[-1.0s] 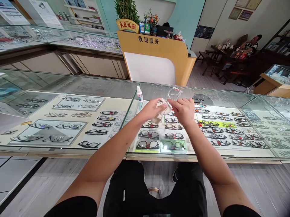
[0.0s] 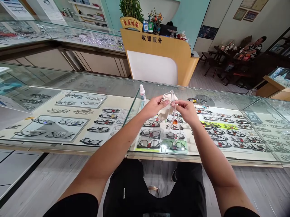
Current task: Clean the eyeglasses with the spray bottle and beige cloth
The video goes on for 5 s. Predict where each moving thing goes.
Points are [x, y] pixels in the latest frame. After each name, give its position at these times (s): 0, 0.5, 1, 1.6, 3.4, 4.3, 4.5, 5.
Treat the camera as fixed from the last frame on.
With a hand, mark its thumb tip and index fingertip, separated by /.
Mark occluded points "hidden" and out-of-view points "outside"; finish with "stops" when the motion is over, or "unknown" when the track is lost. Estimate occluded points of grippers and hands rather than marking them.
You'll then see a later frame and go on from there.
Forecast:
clear-framed eyeglasses: [173, 107] [166, 106] [167, 107] [167, 107] [186, 93] [179, 94] [179, 94] [180, 98]
left hand: [172, 101]/[172, 101] [172, 105]/[169, 103] [168, 97]/[167, 101] [168, 95]/[165, 103] [161, 103]/[160, 96] [171, 104]/[171, 100] [170, 103]/[170, 99] [171, 105]/[170, 102]
right hand: [171, 105]/[171, 105] [169, 108]/[168, 109] [170, 105]/[169, 109] [169, 106]/[168, 111] [189, 92]/[185, 93] [182, 95]/[179, 96] [187, 94]/[186, 98] [198, 90]/[192, 87]

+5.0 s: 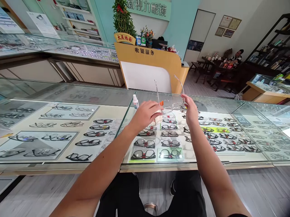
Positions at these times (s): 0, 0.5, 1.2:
left hand: [163, 113]/[163, 111] [151, 100]/[152, 99] unknown
right hand: [187, 99]/[182, 96] [183, 103]/[180, 98] unknown

